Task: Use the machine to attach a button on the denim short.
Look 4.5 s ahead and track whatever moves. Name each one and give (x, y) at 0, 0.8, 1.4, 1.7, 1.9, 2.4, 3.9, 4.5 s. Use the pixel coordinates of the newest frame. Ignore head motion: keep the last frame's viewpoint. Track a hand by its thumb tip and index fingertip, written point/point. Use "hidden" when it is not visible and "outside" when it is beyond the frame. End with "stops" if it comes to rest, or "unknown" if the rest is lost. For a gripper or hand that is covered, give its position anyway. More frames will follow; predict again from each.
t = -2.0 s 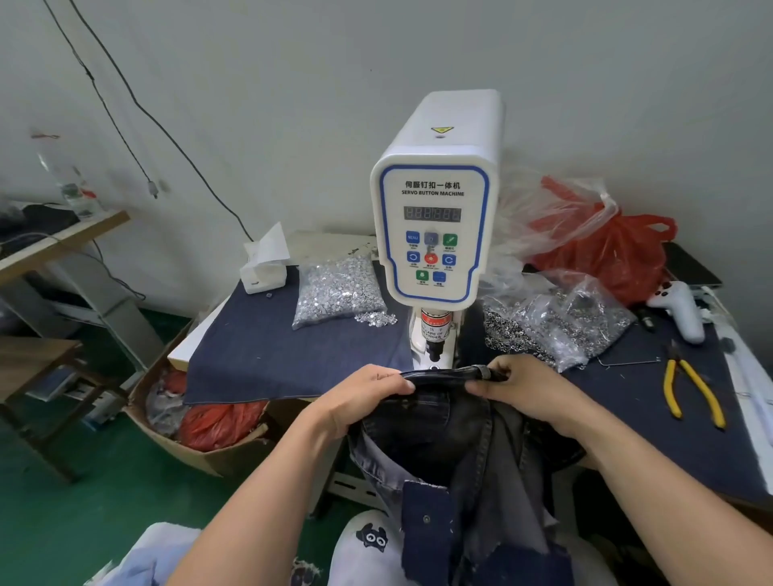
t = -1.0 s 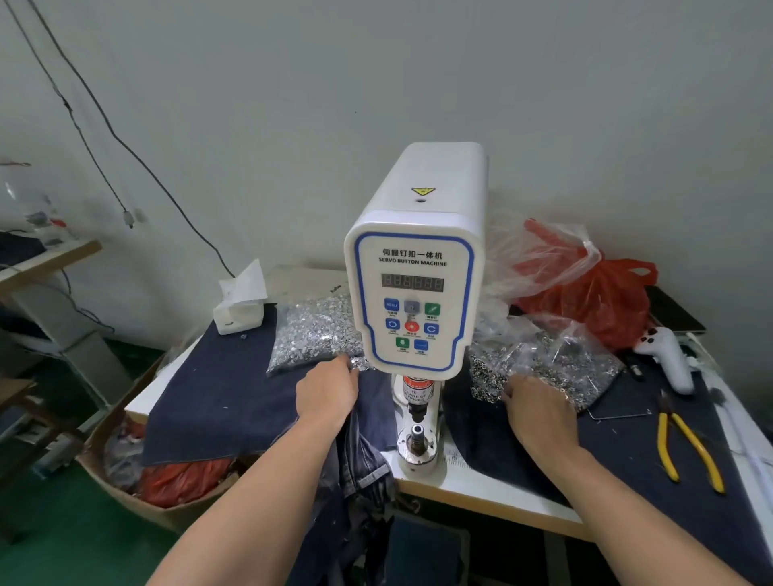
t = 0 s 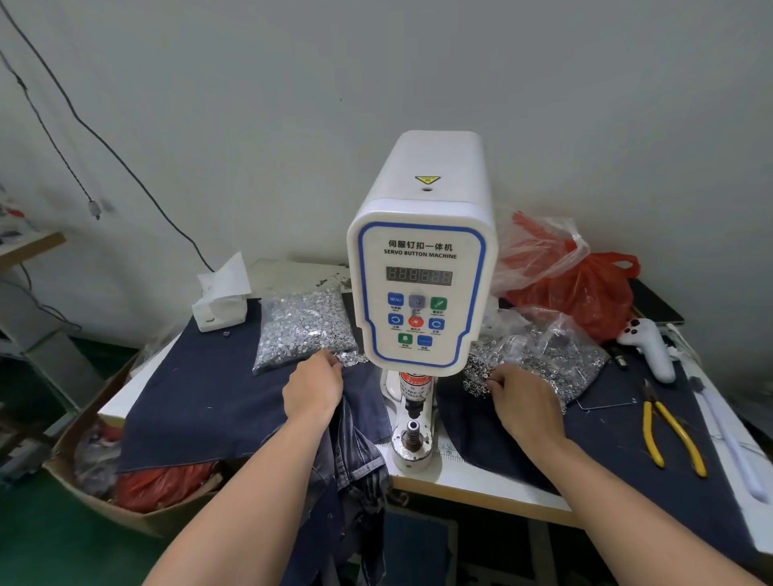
dark denim shorts: (348, 486) (353, 532) (385, 543) (390, 545) (392, 546) (404, 542) (400, 547) outside
small silver button part: hidden hidden hidden hidden (388, 422) (404, 423) (414, 431) (414, 431)
metal button cap: hidden (440, 420) (419, 420) (419, 418) (421, 415) hidden hidden hidden
left hand: (335, 360)/(335, 362) (349, 404)/(349, 400) (374, 416)/(375, 418) (382, 418)/(382, 419) (387, 421)/(385, 422) (405, 426)/(397, 420) (405, 419)/(412, 413) (394, 530)/(395, 513)
right hand: (494, 378)/(492, 386) (441, 420)/(439, 426) (415, 424)/(416, 430) (415, 423)/(413, 428) (421, 420)/(415, 424) (427, 429)/(423, 442) (444, 430)/(436, 443) (442, 483)/(433, 490)

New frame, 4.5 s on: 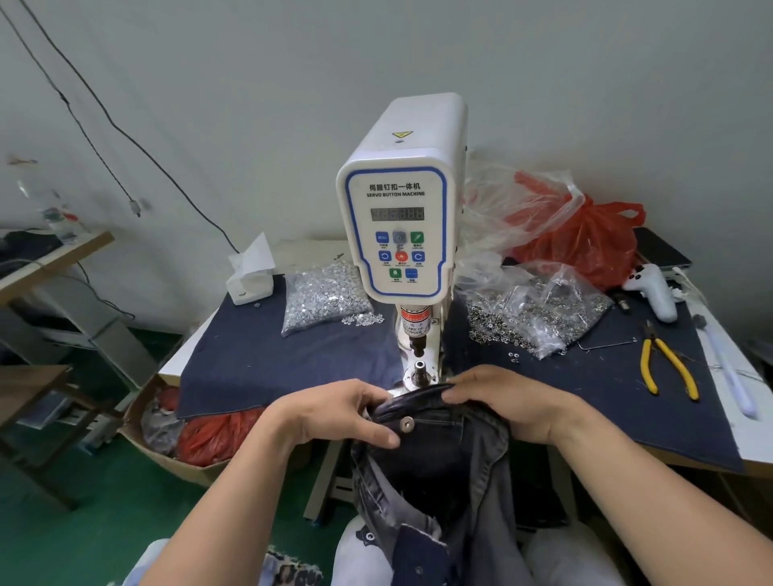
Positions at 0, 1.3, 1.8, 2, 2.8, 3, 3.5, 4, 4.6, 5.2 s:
dark denim shorts: (441, 483) (431, 449) (434, 452) (438, 450) (440, 455) (441, 455) (438, 454) (435, 453) (452, 465) (432, 459)
left hand: (401, 438)/(402, 428) (402, 362)/(411, 364) (397, 363)/(408, 366) (398, 360)/(408, 365) (398, 363)/(406, 374) (398, 364)/(407, 374) (398, 366)/(404, 377) (404, 364)/(415, 362) (395, 423)/(364, 425) (403, 429)/(403, 419)
right hand: (441, 402)/(436, 413) (436, 355)/(430, 364) (440, 357)/(443, 377) (439, 368)/(439, 381) (439, 364)/(441, 371) (440, 365)/(444, 375) (440, 366)/(443, 377) (441, 372)/(436, 383) (483, 398)/(462, 404) (448, 363)/(436, 383)

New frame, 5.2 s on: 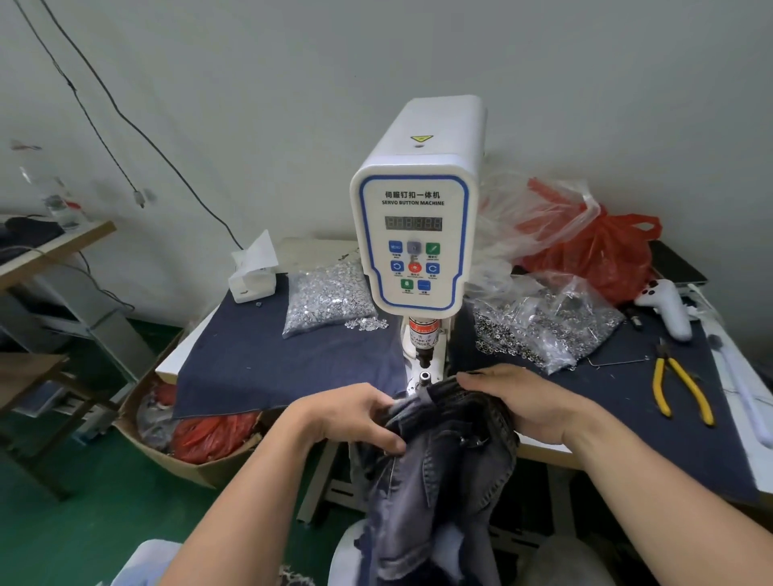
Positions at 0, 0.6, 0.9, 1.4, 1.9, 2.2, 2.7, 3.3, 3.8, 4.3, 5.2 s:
dark denim shorts: (435, 477) (419, 475) (356, 437) (366, 436) (367, 437) (358, 434) (365, 460) (381, 468) (397, 468) (403, 470) (425, 497)
small silver button part: hidden hidden hidden hidden hidden hidden hidden (394, 366) (419, 370) (424, 373) (425, 377)
metal button cap: hidden hidden hidden hidden (446, 355) (431, 364) (426, 368) (430, 366) hidden hidden hidden
left hand: (405, 444)/(405, 433) (392, 355)/(394, 395) (351, 328)/(353, 342) (355, 324)/(360, 328) (351, 320)/(354, 325) (356, 323)/(357, 325) (374, 361)/(378, 362) (391, 365)/(396, 364) (416, 366)/(420, 367) (424, 371)/(424, 372) (427, 411)/(418, 419)
right hand: (456, 378)/(441, 396) (502, 339)/(508, 356) (514, 343)/(514, 344) (506, 335)/(506, 354) (444, 356)/(443, 364) (430, 365)/(431, 368) (424, 369)/(423, 377) (422, 367)/(420, 375) (437, 364)/(427, 371) (472, 370)/(457, 379) (435, 400)/(422, 411)

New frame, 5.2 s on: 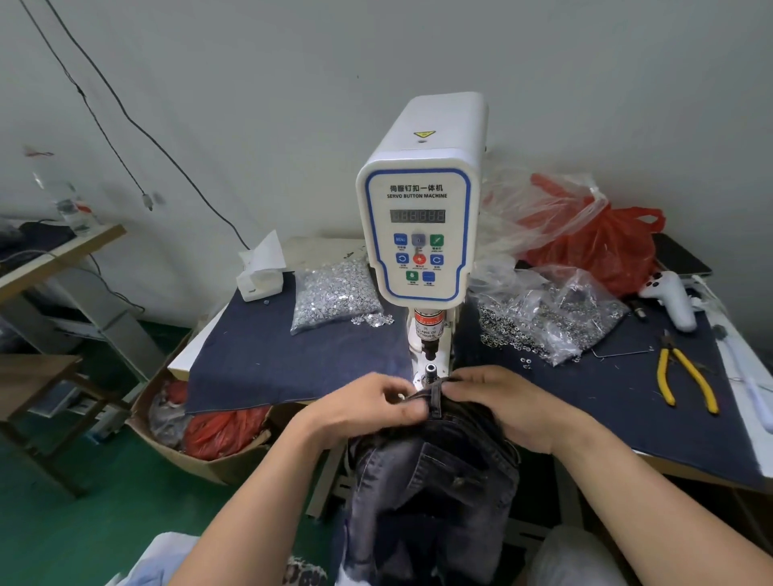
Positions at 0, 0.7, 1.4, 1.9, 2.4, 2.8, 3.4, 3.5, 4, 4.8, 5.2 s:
dark denim shorts: (432, 483) (443, 475) (443, 442) (453, 443) (449, 445) (451, 448) (450, 451) (450, 451) (449, 449) (443, 449) (453, 462)
left hand: (434, 400)/(424, 409) (403, 363)/(419, 381) (403, 331)/(392, 360) (406, 335)/(395, 363) (403, 340)/(396, 369) (406, 341)/(398, 370) (407, 343)/(397, 372) (407, 343)/(398, 372) (407, 344)/(399, 372) (401, 343)/(419, 365) (401, 364)/(410, 399)
right hand: (441, 389)/(428, 400) (448, 392)/(453, 409) (465, 361)/(461, 375) (469, 360)/(472, 381) (454, 360)/(470, 383) (456, 367)/(468, 385) (462, 372)/(471, 386) (461, 372)/(469, 386) (461, 373)/(469, 386) (459, 359)/(450, 382) (470, 357)/(453, 373)

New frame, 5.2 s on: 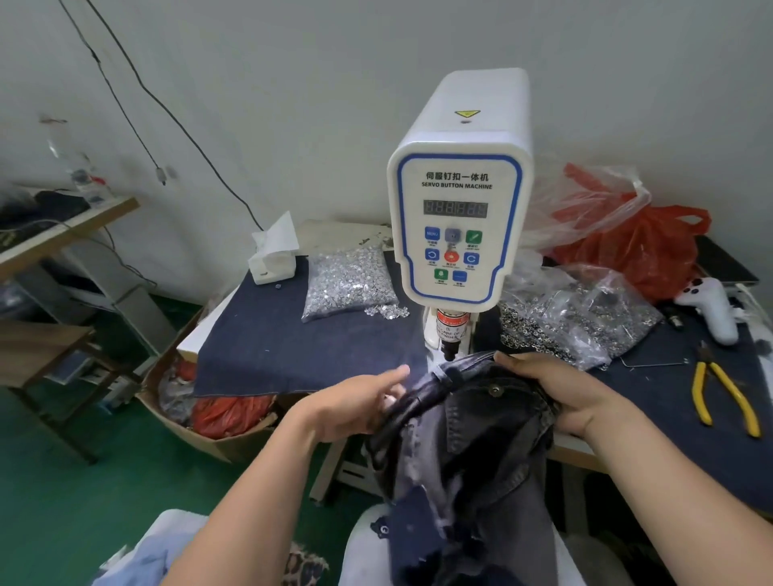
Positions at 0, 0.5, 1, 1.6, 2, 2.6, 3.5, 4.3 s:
dark denim shorts: (469, 471) (465, 478) (465, 497) (462, 482) (404, 471) (388, 438) (389, 431) (386, 428)
left hand: (418, 364)/(425, 400) (435, 367)/(450, 377) (443, 425)/(430, 426) (448, 390)/(456, 396) (410, 365)/(381, 393) (379, 312)/(376, 311) (385, 310)/(383, 320) (394, 329)/(399, 328)
right hand: (493, 361)/(473, 376) (481, 387)/(478, 360) (492, 436)/(484, 438) (481, 386)/(481, 382) (563, 343)/(561, 339) (573, 346)/(556, 348) (571, 338)/(558, 326) (559, 340)/(555, 341)

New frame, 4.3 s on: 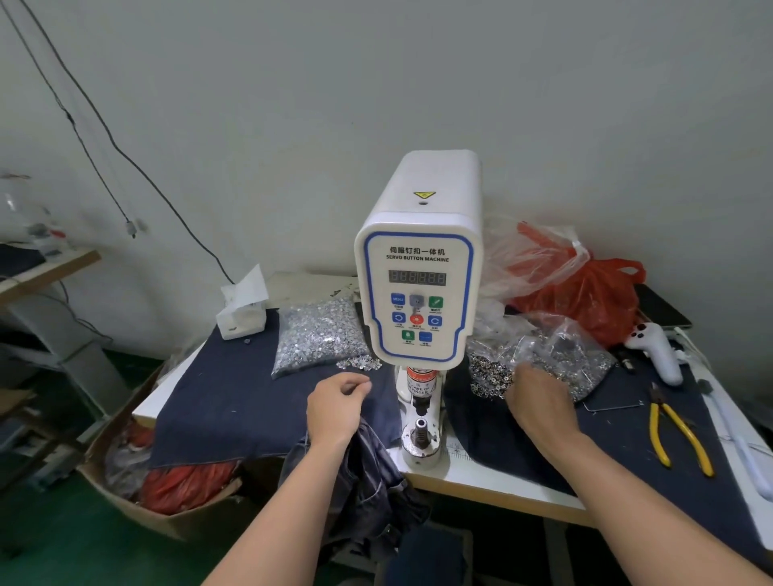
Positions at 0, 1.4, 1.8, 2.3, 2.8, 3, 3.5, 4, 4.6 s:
dark denim shorts: (360, 489) (404, 544) (404, 544) (404, 544) (404, 544) (404, 544) (404, 544) (433, 568) (448, 550)
small silver button part: hidden (399, 419) (405, 420) (413, 416) (423, 421) (424, 421) (424, 428) stops
left hand: (367, 383)/(371, 382) (398, 423)/(398, 418) (404, 423)/(404, 421) (411, 418)/(413, 416) (421, 418)/(419, 421) (420, 419)/(417, 421) (390, 420)/(405, 417) (443, 512)/(426, 501) (410, 463)/(436, 467)
right hand: (525, 388)/(521, 390) (424, 420)/(424, 424) (421, 411)/(419, 421) (461, 408)/(446, 416) (495, 409)/(479, 418) (495, 410)/(478, 419) (491, 414)/(477, 423) (443, 474)/(442, 497) (490, 512)/(469, 504)

